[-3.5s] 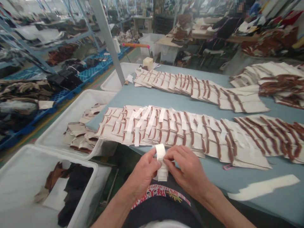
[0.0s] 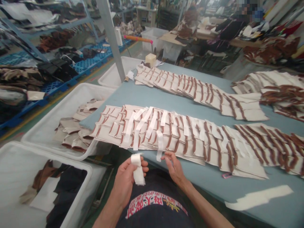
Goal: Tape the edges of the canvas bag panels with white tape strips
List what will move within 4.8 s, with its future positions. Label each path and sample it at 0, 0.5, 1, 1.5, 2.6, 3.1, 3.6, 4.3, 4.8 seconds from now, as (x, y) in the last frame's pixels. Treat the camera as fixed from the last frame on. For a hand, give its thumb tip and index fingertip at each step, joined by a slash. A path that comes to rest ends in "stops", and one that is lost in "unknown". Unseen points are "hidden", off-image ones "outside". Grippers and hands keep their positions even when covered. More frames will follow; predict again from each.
bundle of white tape strips: (137, 167) (158, 167) (168, 175) (171, 167) (170, 176) (150, 176) (132, 176) (135, 175) (140, 176)
white tape strip: hidden hidden hidden hidden (183, 122) (185, 103) (184, 106) (177, 121) (175, 133)
left hand: (141, 165)/(142, 159) (159, 160)/(162, 155) (171, 170)/(176, 163) (181, 174)/(178, 165) (166, 189)/(175, 200) unknown
right hand: (167, 157)/(166, 155) (167, 169)/(166, 168) (170, 169)/(167, 173) (173, 166)/(174, 173) (188, 96)/(187, 103) (195, 85)/(193, 92) (188, 88)/(187, 95) (181, 106)/(181, 110) (180, 129)/(179, 131)

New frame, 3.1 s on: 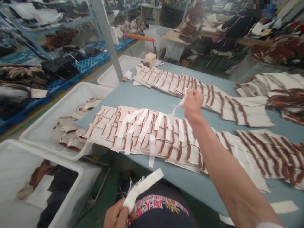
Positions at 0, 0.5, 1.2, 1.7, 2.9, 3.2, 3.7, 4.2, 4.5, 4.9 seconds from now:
bundle of white tape strips: (134, 186) (116, 185) (118, 184) (123, 186) (146, 195) (146, 198) (148, 194) (155, 198) (148, 193) (143, 198)
white tape strip: (178, 108) (176, 111) (168, 126) (165, 140) (165, 150) stops
white tape strip: hidden hidden hidden hidden hidden hidden hidden (176, 152) (166, 137) (174, 128)
right hand: (187, 89)/(186, 96) (180, 92)/(179, 100) (173, 111)/(173, 115) (171, 135)/(170, 137) (151, 201)/(149, 201) (150, 200)/(148, 202) (158, 195)/(156, 204) (185, 127)/(183, 135) (171, 108)/(171, 119) (187, 92)/(188, 104)

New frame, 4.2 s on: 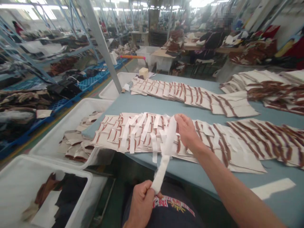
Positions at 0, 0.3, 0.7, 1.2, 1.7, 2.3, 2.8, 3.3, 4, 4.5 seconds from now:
bundle of white tape strips: (160, 177) (154, 177) (150, 182) (137, 183) (140, 180) (144, 174) (152, 168) (148, 165) (153, 173) (163, 178)
white tape strip: (171, 134) (163, 128) (169, 121) (178, 116) (183, 125) (183, 143) (185, 146) stops
left hand: (153, 189)/(161, 198) (148, 190)/(156, 197) (146, 195)/(151, 204) (140, 183)/(141, 183) (144, 179)/(144, 177) (149, 173)/(148, 170) (154, 162)/(157, 160) (146, 157)/(154, 154) (159, 178)/(164, 161) (164, 181)/(172, 173)
right hand: (173, 114)/(174, 121) (163, 104)/(164, 112) (174, 92)/(176, 100) (182, 101)/(182, 108) (187, 110)/(186, 115) (189, 143)/(189, 144) (202, 154)/(201, 155) (152, 169)/(150, 168) (155, 168)/(156, 174) (171, 156)/(171, 162)

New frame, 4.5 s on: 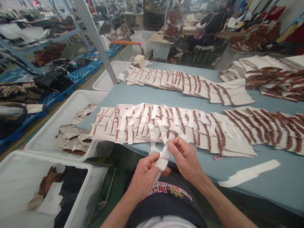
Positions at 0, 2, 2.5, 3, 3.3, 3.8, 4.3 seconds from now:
bundle of white tape strips: (161, 165) hidden hidden (154, 157) (157, 156) (148, 152) (153, 150)
white tape strip: (166, 151) (214, 108) (207, 125) (206, 132) (206, 138) stops
right hand: (168, 144)/(169, 150) (222, 93)/(219, 100) (215, 120)/(211, 122) unknown

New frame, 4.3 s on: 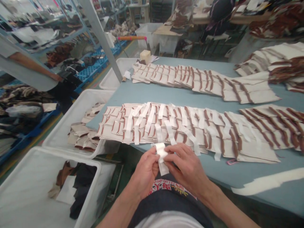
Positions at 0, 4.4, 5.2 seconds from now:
right hand: (167, 159)/(166, 162) (243, 165)/(238, 166) (161, 161)/(160, 160)

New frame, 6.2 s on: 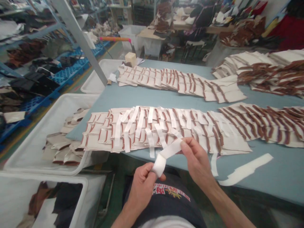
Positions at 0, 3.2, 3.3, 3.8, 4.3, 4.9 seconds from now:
bundle of white tape strips: (159, 166) hidden hidden (160, 179) (156, 185) (160, 184)
white tape strip: (172, 149) (228, 155) (227, 157) (224, 168) stops
right hand: (180, 142)/(178, 148) (230, 159)/(232, 159) (229, 161)/(232, 161) (235, 176)/(241, 175) (161, 195)/(157, 191) (168, 186)/(165, 190)

